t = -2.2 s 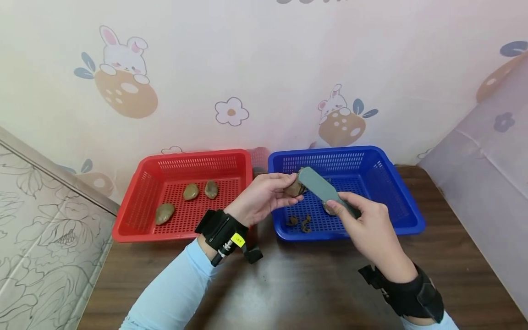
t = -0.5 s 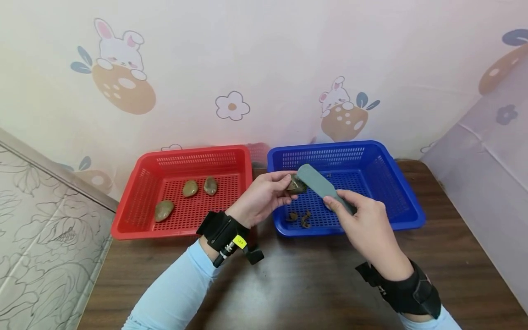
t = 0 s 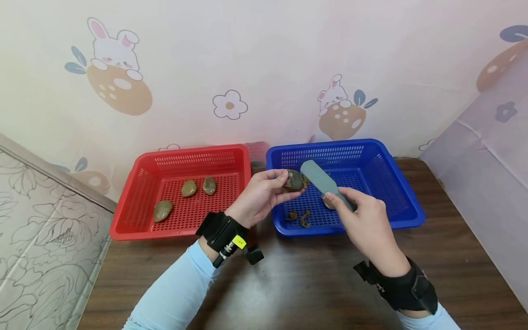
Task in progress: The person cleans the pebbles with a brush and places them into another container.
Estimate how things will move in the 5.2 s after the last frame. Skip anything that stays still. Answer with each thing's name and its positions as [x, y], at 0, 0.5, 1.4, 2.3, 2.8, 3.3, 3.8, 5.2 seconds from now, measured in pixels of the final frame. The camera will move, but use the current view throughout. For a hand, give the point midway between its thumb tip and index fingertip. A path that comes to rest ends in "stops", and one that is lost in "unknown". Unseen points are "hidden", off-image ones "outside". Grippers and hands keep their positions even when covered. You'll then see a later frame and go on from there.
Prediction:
dark brown pebble: [294, 181] [290, 176] [286, 175] [288, 174] [288, 173] [287, 171] [287, 174] [290, 177]
left hand: [300, 173] [296, 168] stops

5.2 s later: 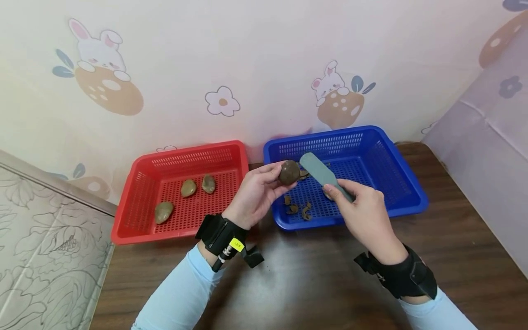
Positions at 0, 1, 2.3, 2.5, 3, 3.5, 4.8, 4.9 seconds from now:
gray-green brush: [327, 177] [315, 181] [314, 182] [328, 176] [323, 174] [311, 181] [315, 180] [316, 179]
right hand: [336, 185] [326, 189] [331, 188] [338, 182] [332, 185] [328, 186] stops

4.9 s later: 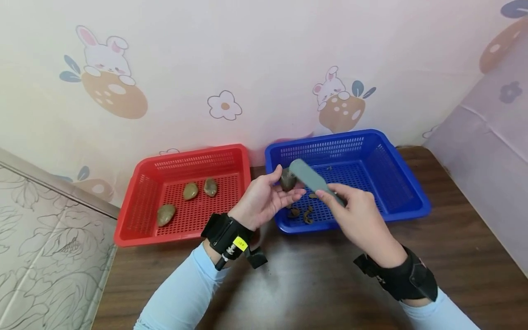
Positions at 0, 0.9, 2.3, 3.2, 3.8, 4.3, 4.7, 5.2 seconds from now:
gray-green brush: [317, 182] [322, 177] [339, 170] [335, 173] [333, 173] [338, 168] [347, 162] [354, 161]
dark brown pebble: [288, 180] [281, 172] [219, 170] [195, 204] [195, 209] stops
left hand: [296, 167] [292, 163] [236, 161] [212, 204] [211, 208] [225, 190] [282, 157] [333, 165]
right hand: [330, 191] [332, 186] [350, 180] [346, 184] [345, 183] [352, 179] [361, 171] [370, 172]

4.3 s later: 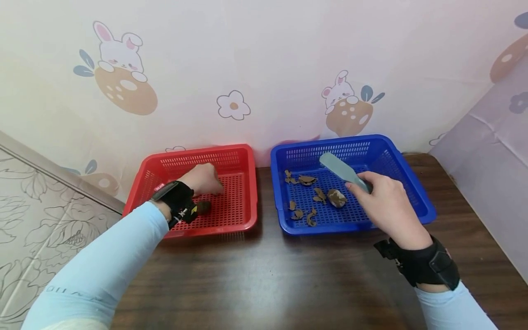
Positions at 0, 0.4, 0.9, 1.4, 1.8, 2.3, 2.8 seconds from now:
gray-green brush: [345, 171] [354, 166] [361, 165] [364, 168] [364, 170] [364, 172] [368, 169]
pale speckled pebble: [336, 198] [336, 198] [336, 198] [336, 198] [333, 193] [330, 187] [327, 182]
left hand: [230, 189] [289, 158] [339, 168] [358, 199] [357, 208] [352, 205] [343, 180]
right hand: [359, 182] [369, 176] [377, 177] [379, 179] [380, 183] stops

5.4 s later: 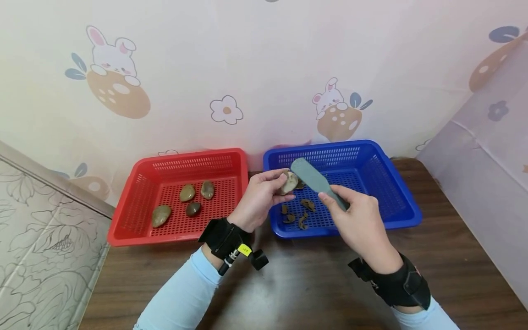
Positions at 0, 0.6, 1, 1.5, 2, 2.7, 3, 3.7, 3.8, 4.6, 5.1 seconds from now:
gray-green brush: [318, 183] [320, 185] [320, 185] [325, 185] [319, 182] [323, 181] [324, 183] [320, 184] [323, 182] [321, 186] [330, 184]
right hand: [331, 192] [333, 194] [335, 193] [336, 194] [330, 192] [335, 190] [335, 190] [333, 192] [334, 190] [333, 195] [342, 192]

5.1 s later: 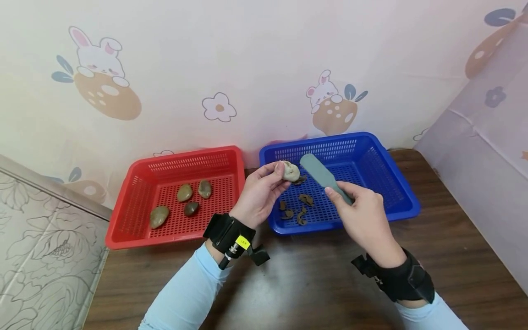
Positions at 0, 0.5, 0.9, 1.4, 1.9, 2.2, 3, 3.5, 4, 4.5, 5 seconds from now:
gray-green brush: [325, 179] [324, 177] [323, 177] [325, 177] [315, 183] [315, 182] [315, 186] [309, 189] [311, 189] [316, 184] [308, 189]
pale speckled pebble: [290, 171] [289, 169] [291, 173] [288, 172] [288, 169] [288, 168] [283, 176] [280, 173] stops
right hand: [337, 186] [335, 186] [335, 184] [334, 188] [327, 192] [325, 191] [327, 194] [327, 196] [326, 196] [328, 191] [326, 195]

